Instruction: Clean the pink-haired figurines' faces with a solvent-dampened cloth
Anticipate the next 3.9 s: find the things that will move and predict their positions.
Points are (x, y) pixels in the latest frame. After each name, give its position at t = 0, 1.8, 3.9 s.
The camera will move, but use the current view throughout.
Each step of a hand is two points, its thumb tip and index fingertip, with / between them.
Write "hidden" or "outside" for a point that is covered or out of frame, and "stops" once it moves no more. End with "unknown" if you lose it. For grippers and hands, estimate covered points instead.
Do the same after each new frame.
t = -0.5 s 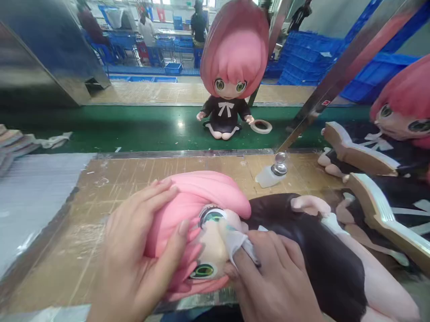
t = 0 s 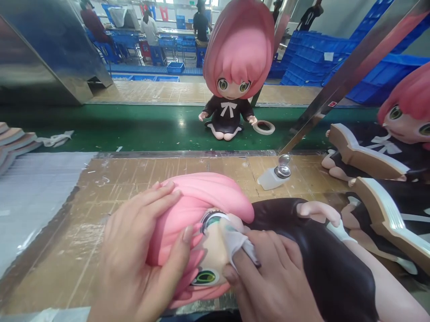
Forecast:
pink-haired figurine in black dress: (249, 245) (257, 258) (257, 258)
white cleaning cloth: (239, 245) hidden outside
left hand: (185, 231)/(184, 196) outside/(274, 293) unknown

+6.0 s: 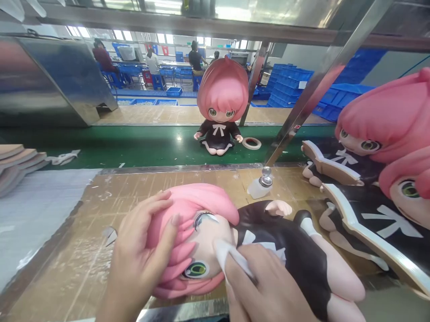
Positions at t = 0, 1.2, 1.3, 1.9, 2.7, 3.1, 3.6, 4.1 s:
pink-haired figurine in black dress: (232, 243) (227, 232) stops
white cleaning cloth: (230, 257) (218, 229) (216, 228) (230, 238) (214, 241) (214, 236) (211, 235) (208, 231)
right hand: (233, 272)/(217, 253) (219, 249)/(213, 227) (218, 249)/(212, 227) (230, 256)/(223, 238) (205, 264)/(205, 243) (206, 264)/(208, 240) (199, 261)/(204, 239) (199, 264)/(205, 236)

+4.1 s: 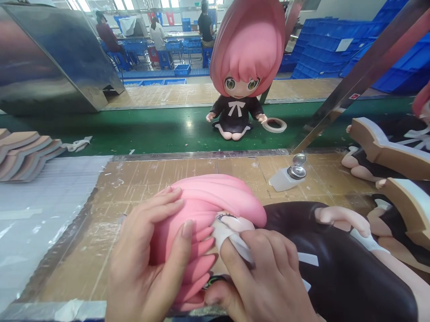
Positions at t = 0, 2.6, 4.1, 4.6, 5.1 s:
pink-haired figurine in black dress: (257, 249) hidden hidden hidden (256, 268)
white cleaning cloth: (230, 239) hidden (310, 171) (299, 167) (323, 168)

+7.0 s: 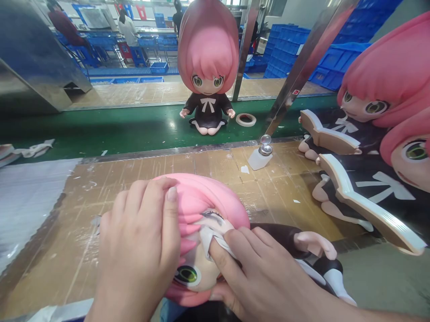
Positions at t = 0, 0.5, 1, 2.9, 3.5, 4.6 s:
pink-haired figurine in black dress: (228, 249) (229, 246) (231, 247) (226, 236) (226, 237) (229, 238)
white cleaning cloth: (214, 241) (225, 236) (229, 239) (215, 228) (210, 225) (219, 217)
left hand: (171, 196)/(176, 190) (173, 198)/(178, 189) (173, 197)/(179, 188) (149, 221)/(157, 201) (153, 206)/(163, 196) (155, 202)/(165, 194)
right hand: (214, 290)/(213, 245) (218, 284)/(221, 240) (223, 285)/(226, 243) (234, 233)/(214, 230) (224, 248)/(197, 230) (232, 237)/(214, 220)

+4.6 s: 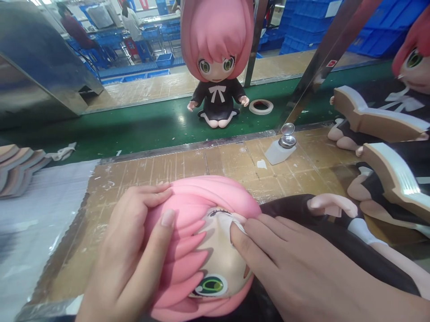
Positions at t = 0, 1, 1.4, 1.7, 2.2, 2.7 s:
pink-haired figurine in black dress: (249, 250) (249, 249) (249, 249) (249, 252) (268, 294) (268, 294)
white cleaning cloth: (236, 226) (224, 221) (239, 224) (240, 223) (265, 235) hidden
right hand: (254, 251)/(231, 230) (256, 252)/(231, 231) (265, 260)/(238, 232) (262, 257)/(237, 228) unknown

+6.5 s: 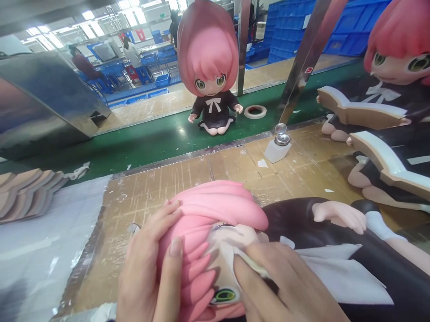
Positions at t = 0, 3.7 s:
white cleaning cloth: (243, 260) (247, 239)
right hand: (252, 268)/(229, 255) (261, 265)/(248, 242)

